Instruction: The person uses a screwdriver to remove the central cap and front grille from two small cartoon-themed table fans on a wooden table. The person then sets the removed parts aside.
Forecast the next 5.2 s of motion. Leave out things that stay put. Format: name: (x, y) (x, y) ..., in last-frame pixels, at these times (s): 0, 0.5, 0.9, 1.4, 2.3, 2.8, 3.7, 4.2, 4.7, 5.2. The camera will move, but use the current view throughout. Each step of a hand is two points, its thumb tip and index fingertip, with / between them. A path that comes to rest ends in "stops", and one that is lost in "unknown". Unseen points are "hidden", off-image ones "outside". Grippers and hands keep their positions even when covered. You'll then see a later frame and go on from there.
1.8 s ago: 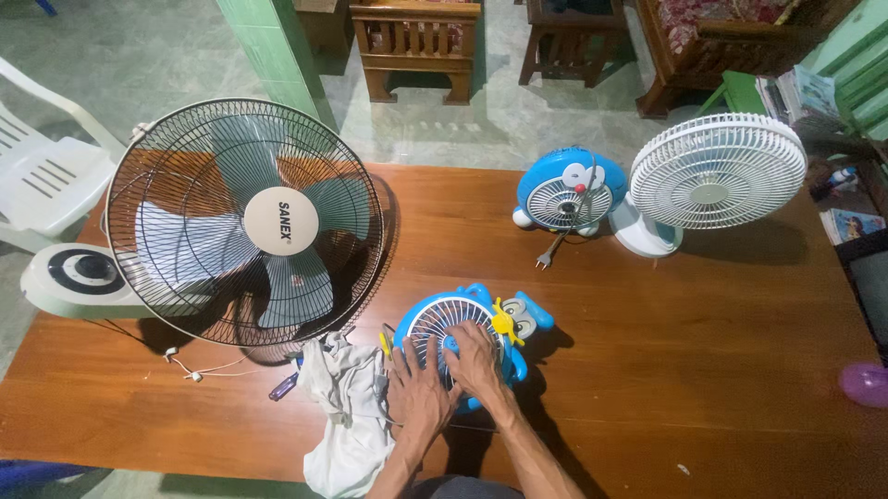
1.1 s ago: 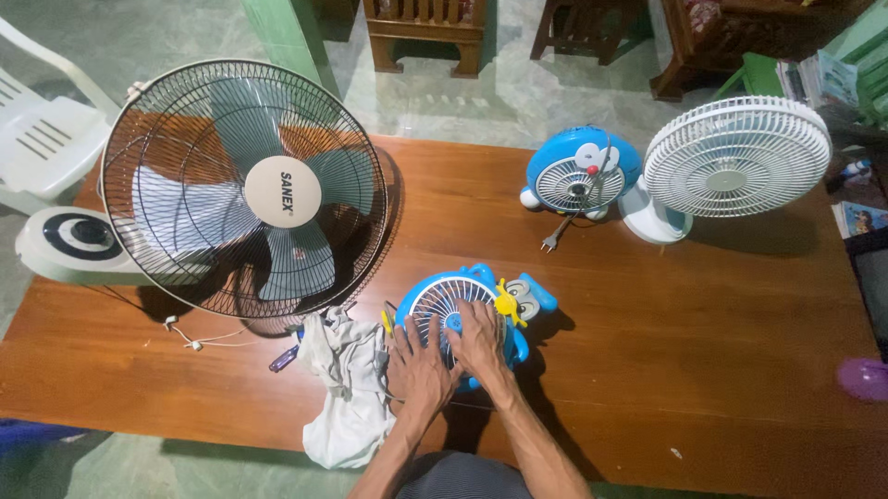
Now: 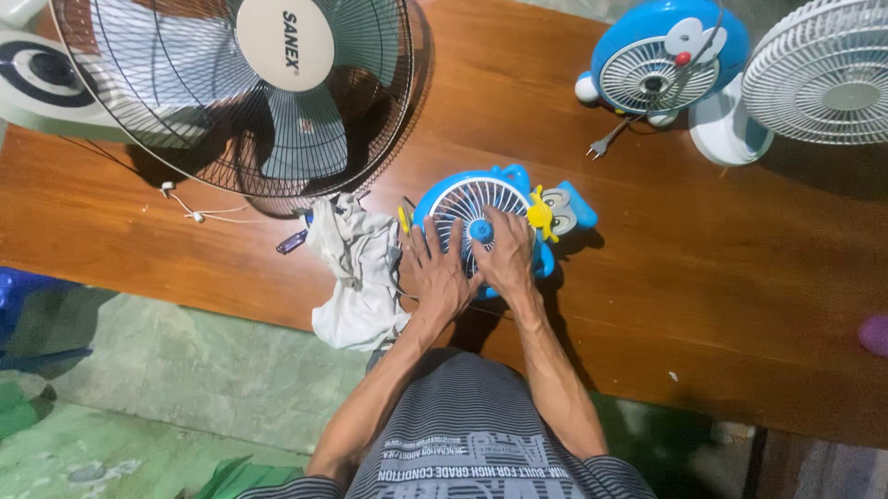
small blue center cap: (480, 231) (534, 234) (591, 263) (561, 285) (562, 295) (562, 295) (562, 295) (562, 295) (562, 295) hidden
screwdriver with purple and red handle: hidden (528, 323) (528, 323) (533, 321) (542, 319) (530, 324) (564, 252) (533, 219) (498, 214) (480, 216)
left hand: (482, 276)/(457, 223) (496, 272)/(456, 224) (493, 271)/(457, 227) (523, 309)/(524, 288) (502, 299)/(509, 284) (497, 291)/(500, 277) (495, 290)/(501, 272) (483, 259)/(470, 232) (484, 252)/(475, 234) (484, 253)/(475, 238)
right hand: (475, 240)/(485, 207) (524, 244)/(548, 219) (578, 261)/(605, 255) (552, 288)/(575, 273) (537, 325)/(538, 310) (536, 331)/(532, 323) (597, 239)/(613, 216) (565, 213)/(594, 187) (524, 210)/(545, 184) (499, 215)/(520, 192)

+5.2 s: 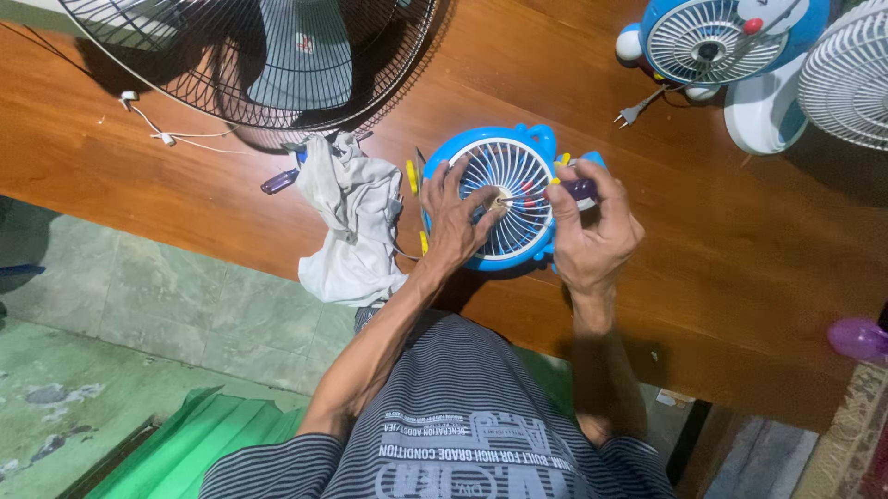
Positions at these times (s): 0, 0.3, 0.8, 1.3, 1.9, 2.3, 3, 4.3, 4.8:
screwdriver with purple and red handle: (558, 194) (538, 203) (529, 213) (535, 206) (527, 198) (529, 198) (515, 201) (516, 215) (509, 211)
right hand: (550, 185)/(580, 162) (520, 206)/(554, 186) (513, 221)/(540, 201) (514, 206)/(547, 192) (515, 202)/(532, 171) (521, 189)/(549, 180) (517, 201)/(536, 192) (519, 207)/(533, 203) (514, 212)/(529, 204)

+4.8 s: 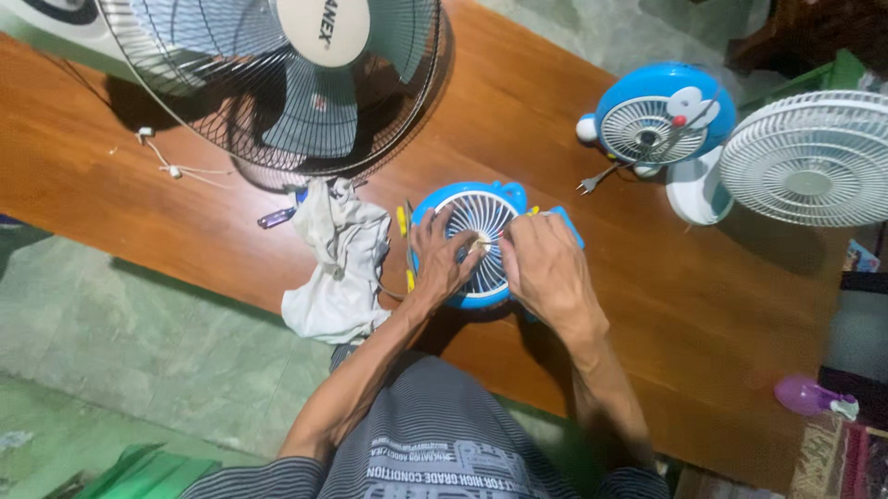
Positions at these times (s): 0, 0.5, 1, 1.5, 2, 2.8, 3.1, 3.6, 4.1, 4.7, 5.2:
right hand: (501, 243)/(515, 235) (499, 235)/(518, 229) (514, 225)/(533, 223) (509, 236)/(519, 215) (504, 234)/(521, 218) (507, 233)/(516, 211) (508, 230)/(519, 208) (503, 238)/(512, 213) (505, 236)/(516, 218) (506, 221)/(525, 212) (513, 234)/(519, 215)

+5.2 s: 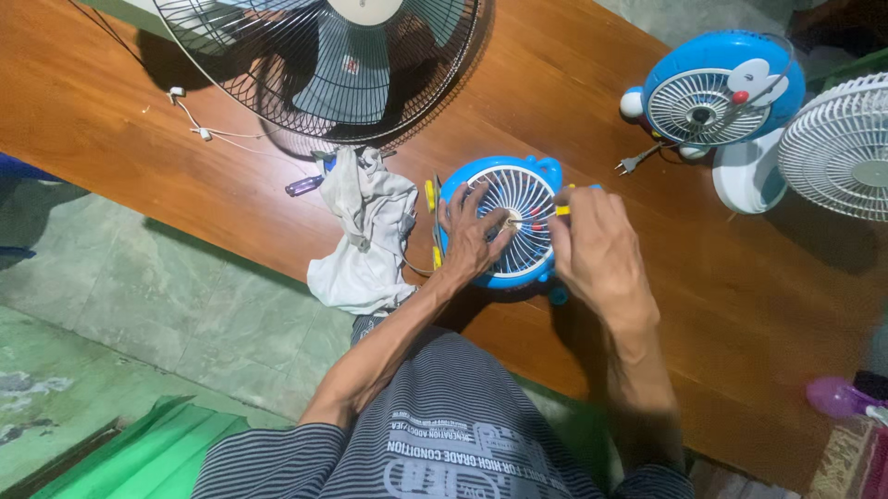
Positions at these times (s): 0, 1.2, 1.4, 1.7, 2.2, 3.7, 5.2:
small blue center cap: (558, 295) (558, 295) (558, 295) (558, 295) (558, 295) hidden (584, 305)
screwdriver with purple and red handle: (542, 219) (562, 219) (572, 223) (606, 236) (636, 282) (638, 337) (627, 320)
small beige round retainer: (512, 220) (512, 220) (512, 220) (512, 223) (534, 246) (612, 315) (600, 301)
left hand: (514, 231)/(507, 217) (514, 232)/(505, 217) (516, 233)/(506, 217) (514, 237)/(508, 214) (532, 258)/(530, 236) (607, 323)/(608, 307) (589, 312)/(589, 296)
right hand: (551, 219)/(560, 198) (571, 222)/(582, 196) (581, 225)/(599, 199) (611, 239)/(638, 216) (663, 298)/(665, 298) (617, 343)/(619, 344) (610, 329)/(617, 328)

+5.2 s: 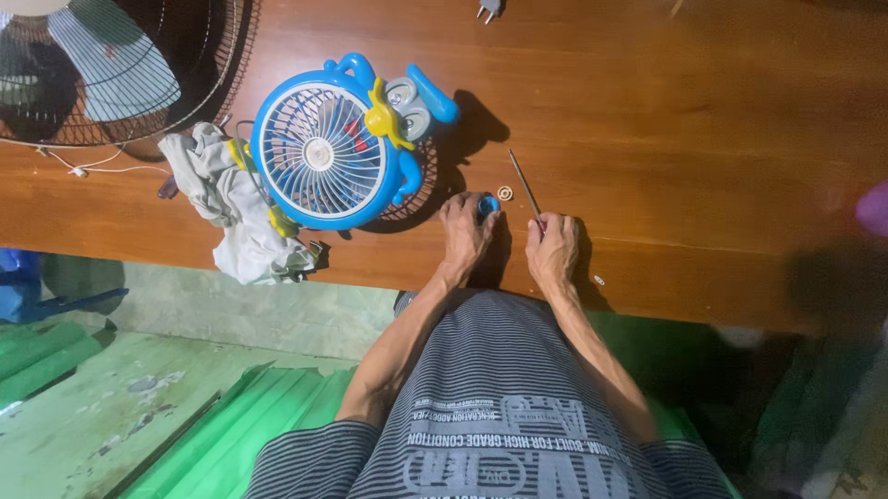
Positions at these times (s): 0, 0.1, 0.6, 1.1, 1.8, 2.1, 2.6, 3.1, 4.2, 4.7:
blue duck-shaped table fan: (330, 150) (330, 150) (330, 150) (330, 149) (340, 155) (344, 161) (343, 159) (335, 159) (307, 156) (307, 156)
screwdriver with purple and red handle: (534, 208) (535, 209) (535, 203) (517, 200) (503, 229) stops
round white front grille: (319, 152) (319, 152) (319, 152) (320, 153) (338, 157) (348, 162) (349, 162) (346, 161) (323, 171) (317, 170)
left hand: (494, 213)/(486, 195) (496, 215)/(488, 197) (453, 225)/(444, 208) (322, 210)/(311, 199) (281, 182)/(275, 171) (289, 187)/(282, 172) (293, 197)/(283, 179) (288, 197)/(281, 181) (239, 196)/(221, 168) (227, 192)/(243, 177)
right hand: (531, 223)/(542, 219) (533, 223)/(542, 219) (537, 223)/(545, 217) (515, 217)/(528, 212) (336, 196)/(339, 187) (335, 199)/(340, 188) (346, 200)/(349, 189) (350, 197)/(354, 193) (337, 214)/(336, 207) (350, 211)/(370, 196)

